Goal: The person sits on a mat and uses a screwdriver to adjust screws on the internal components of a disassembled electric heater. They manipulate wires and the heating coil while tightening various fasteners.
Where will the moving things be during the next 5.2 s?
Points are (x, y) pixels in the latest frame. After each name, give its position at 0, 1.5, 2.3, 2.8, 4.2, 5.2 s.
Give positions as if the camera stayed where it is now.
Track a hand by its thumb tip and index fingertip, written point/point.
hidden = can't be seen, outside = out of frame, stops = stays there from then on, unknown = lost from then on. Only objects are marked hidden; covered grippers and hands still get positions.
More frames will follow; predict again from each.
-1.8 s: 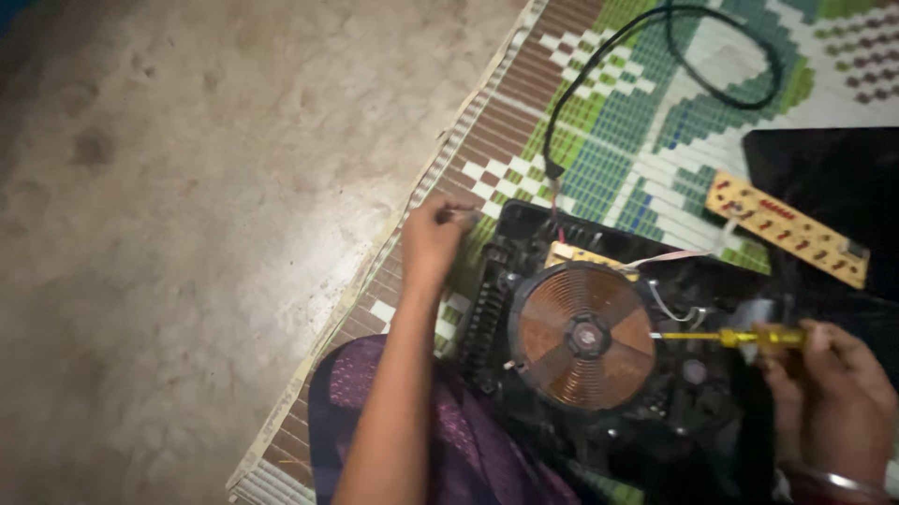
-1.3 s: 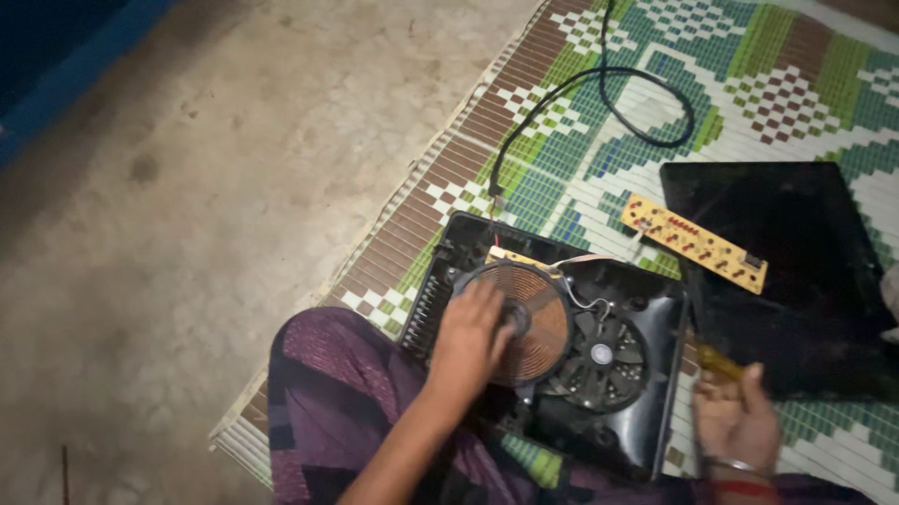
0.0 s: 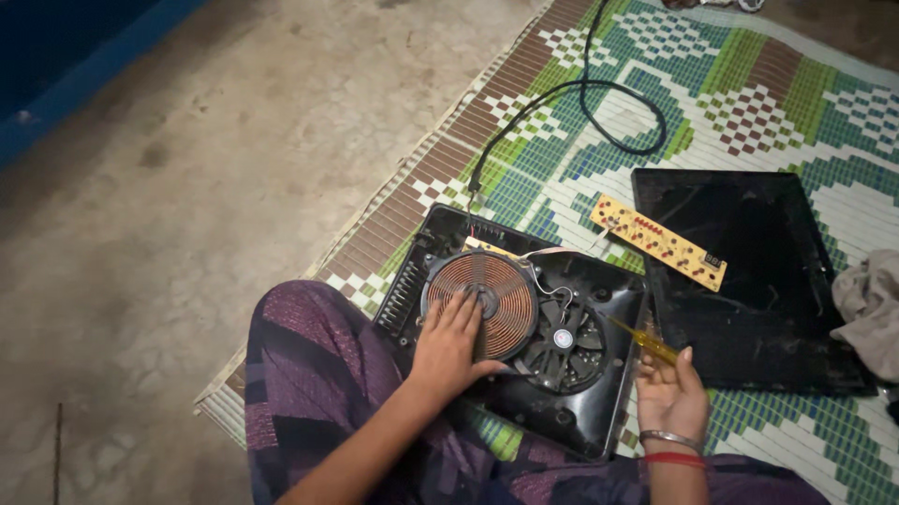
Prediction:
yellow-handled screwdriver: (648, 341) (631, 345) (544, 309) (510, 305) (469, 295) (568, 323)
left hand: (501, 369)/(475, 301) (477, 354)/(467, 304) (464, 334)/(454, 291) (462, 336)/(455, 289) (462, 329)/(458, 291) (488, 342)/(467, 291)
right hand: (690, 350)/(669, 344) (671, 351)/(655, 347) (561, 311)/(567, 303) (520, 307)/(529, 301) (465, 307)/(468, 295) (582, 321)/(601, 319)

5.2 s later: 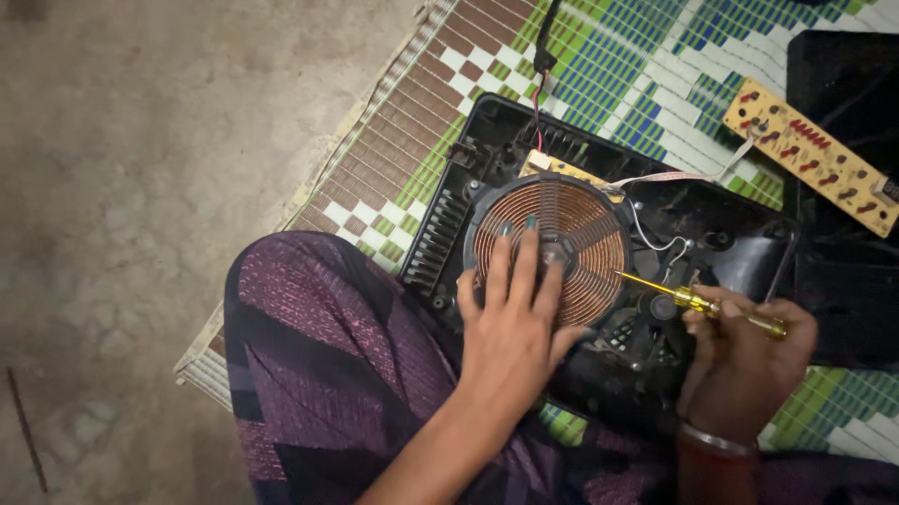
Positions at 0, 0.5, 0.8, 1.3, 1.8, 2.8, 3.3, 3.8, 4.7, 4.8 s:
yellow-handled screwdriver: (701, 303) (702, 313) (703, 323) (679, 227) (589, 166) (555, 154) (565, 150) (574, 155) (539, 159) (539, 160)
left hand: (583, 333)/(555, 257) (587, 343)/(551, 261) (585, 339)/(557, 256) (448, 143)/(443, 128) (465, 156)/(459, 155) (453, 114)/(462, 90) (391, 52)/(450, 42) (401, 49)/(453, 46) (465, 128)/(473, 105) (465, 128)/(474, 104)
right hand: (731, 307)/(763, 307) (730, 317)/(762, 312) (733, 326)/(767, 320) (702, 244)/(726, 229) (607, 169)/(637, 129) (585, 152)/(600, 105) (600, 153)/(619, 108) (611, 158)/(632, 117) (561, 160)/(574, 116) (559, 160)/(576, 118)

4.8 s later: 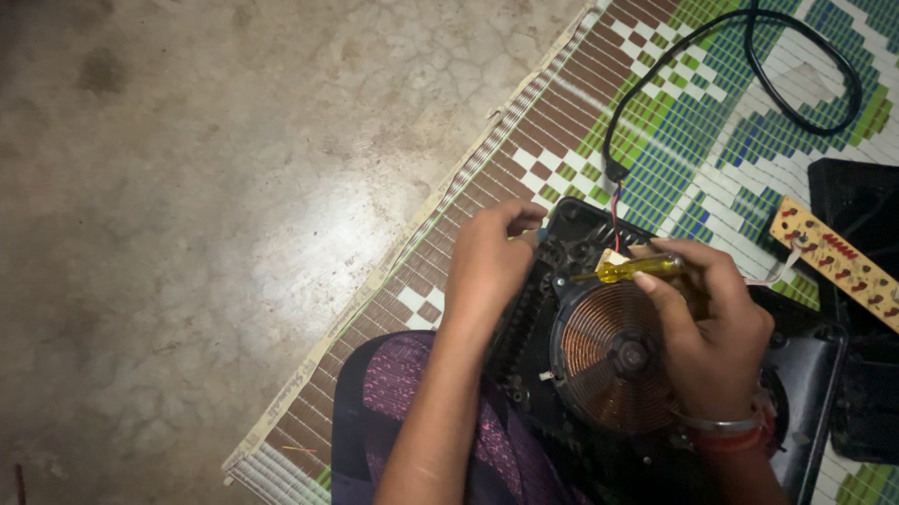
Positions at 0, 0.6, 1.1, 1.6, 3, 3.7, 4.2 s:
yellow-handled screwdriver: (625, 271) (632, 273) (634, 273) (650, 263) (617, 269) (611, 268) (599, 271)
left hand: (535, 233)/(539, 211) (545, 240)/(547, 218) (516, 237)/(520, 213) (542, 212)/(547, 198) (528, 218)/(533, 198) (526, 217)/(534, 197) (545, 220)/(552, 198)
right hand: (645, 272)/(662, 240) (657, 273)/(675, 240) (663, 275)/(683, 241) (680, 266)/(705, 230) (640, 270)/(654, 236) (630, 265)/(649, 235) (609, 274)/(612, 241)

